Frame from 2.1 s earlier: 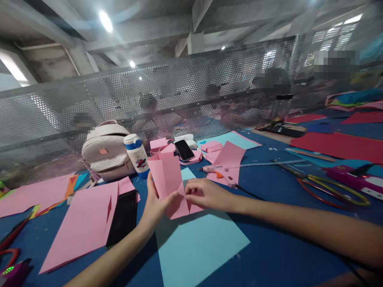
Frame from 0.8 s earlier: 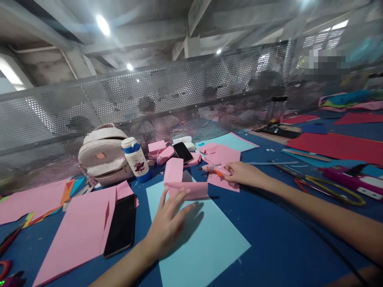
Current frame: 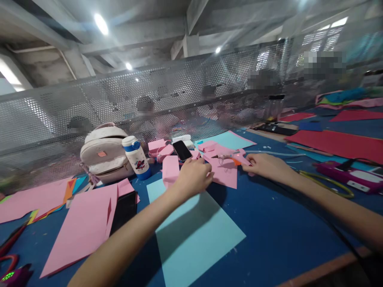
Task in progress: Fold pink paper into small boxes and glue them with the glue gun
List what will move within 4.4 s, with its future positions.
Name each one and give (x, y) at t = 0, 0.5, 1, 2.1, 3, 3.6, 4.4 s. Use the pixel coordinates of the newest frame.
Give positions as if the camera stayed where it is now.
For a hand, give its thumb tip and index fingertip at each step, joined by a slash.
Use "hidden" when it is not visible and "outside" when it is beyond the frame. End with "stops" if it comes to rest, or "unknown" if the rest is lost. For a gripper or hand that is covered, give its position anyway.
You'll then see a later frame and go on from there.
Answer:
folded pink paper box: (172, 173) (172, 173) (172, 173) (172, 173) (181, 177) (175, 182) (180, 184)
pink glue gun: (238, 157) (243, 151) (233, 162) (230, 169) stops
pink paper offcut: (223, 169) (228, 168) hidden (205, 146) (198, 146) stops
right hand: (244, 167)/(251, 169) (244, 159)/(254, 163) (236, 170)/(244, 175) (211, 145)/(206, 139) (192, 187)/(190, 183) (199, 199)/(185, 199) (197, 198)/(186, 191)

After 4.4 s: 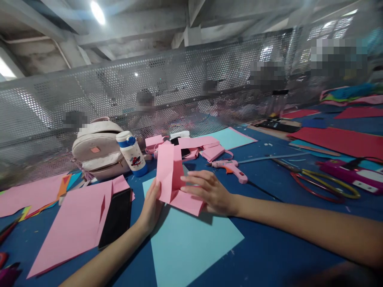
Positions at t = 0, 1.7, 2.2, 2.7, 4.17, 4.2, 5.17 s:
folded pink paper box: (176, 182) (172, 178) (172, 178) (169, 182) (185, 191) (185, 191) (187, 196)
right hand: (194, 197)/(181, 190) (189, 205)/(173, 191) (189, 207)/(173, 193) (191, 206)/(173, 197) (191, 219)/(173, 205) (190, 219)/(174, 206) (194, 234)/(179, 219)

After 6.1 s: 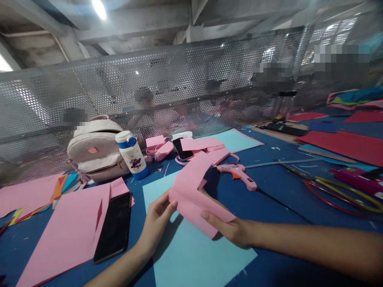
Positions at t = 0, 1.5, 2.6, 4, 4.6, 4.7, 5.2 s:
folded pink paper box: (195, 196) (179, 190) (175, 193) hidden (172, 194) (171, 194) (167, 189)
left hand: (179, 198)/(181, 186) (165, 192)/(166, 179) (165, 219)/(162, 203) (178, 259)/(184, 239) (177, 264)/(184, 245) (176, 264)/(184, 245) (162, 260)/(177, 256)

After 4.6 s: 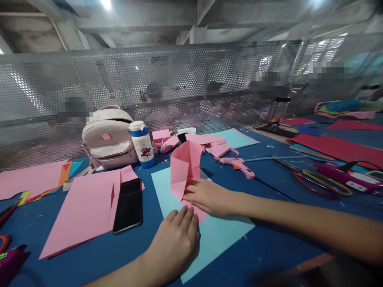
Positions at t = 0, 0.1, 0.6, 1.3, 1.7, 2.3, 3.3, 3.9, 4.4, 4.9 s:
folded pink paper box: (186, 177) (185, 177) (184, 171) (193, 180) (194, 181) (193, 179) (196, 178) (198, 171) (191, 179) (186, 186)
left hand: (195, 228)/(199, 215) (194, 228)/(199, 216) (189, 219)/(199, 218) (185, 201)/(190, 203) (184, 202)/(189, 208) (183, 201)/(179, 204) (181, 196)/(184, 202) (171, 187)/(169, 191) (183, 195)/(172, 170) (187, 200)/(177, 176)
right hand: (189, 203)/(184, 203) (184, 204)/(184, 203) (181, 180)/(193, 190) (194, 190)/(203, 201) (194, 191)/(204, 202) (194, 189)/(202, 202) (194, 188)/(201, 202) (195, 179)/(207, 190) (194, 194)/(201, 206) (194, 210)/(192, 218)

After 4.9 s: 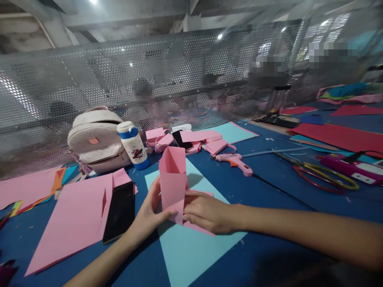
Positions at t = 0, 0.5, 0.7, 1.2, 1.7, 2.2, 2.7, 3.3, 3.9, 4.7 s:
folded pink paper box: (176, 190) (174, 186) (174, 186) (172, 187) (175, 189) (179, 187) (171, 182) (172, 179) (175, 180) (186, 182)
left hand: (175, 207)/(167, 179) (161, 190)/(154, 171) (168, 194)/(160, 174) (168, 196)/(162, 179) (167, 194)/(163, 178) (168, 194)/(166, 182) (166, 192)/(166, 187) (166, 194)/(171, 191) (167, 196)/(175, 189) (173, 203)/(181, 191)
right hand: (183, 217)/(182, 226) (193, 166)/(196, 170) (187, 184)/(187, 177) (186, 186)/(180, 180) (185, 184)/(182, 181) (188, 177)/(189, 182) (183, 226)/(173, 213) (186, 192)/(183, 194) (187, 187)/(185, 189) (191, 205)/(193, 197)

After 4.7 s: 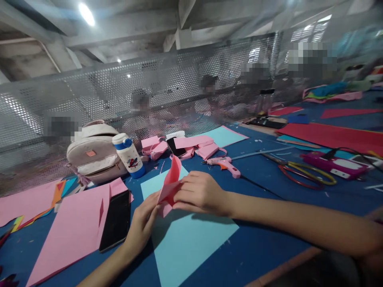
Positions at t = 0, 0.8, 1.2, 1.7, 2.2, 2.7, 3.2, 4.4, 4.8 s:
folded pink paper box: (172, 186) (176, 174) (174, 176) (176, 175) (177, 176) (175, 175) (175, 176) stops
left hand: (160, 206)/(169, 195) (167, 191)/(171, 177) (170, 194)/(174, 177) (171, 198)/(177, 180) (168, 194)/(175, 182) (167, 195)/(176, 185) (167, 196)/(174, 188) (172, 197)/(175, 186) (173, 200)/(158, 171)
right hand: (173, 206)/(177, 199) (176, 192)/(172, 194) (176, 196)/(169, 195) (177, 190)/(171, 182) (175, 190)/(174, 188) (174, 189)/(175, 189) (175, 190)/(176, 191) (175, 189)/(176, 188) (176, 190)/(178, 190)

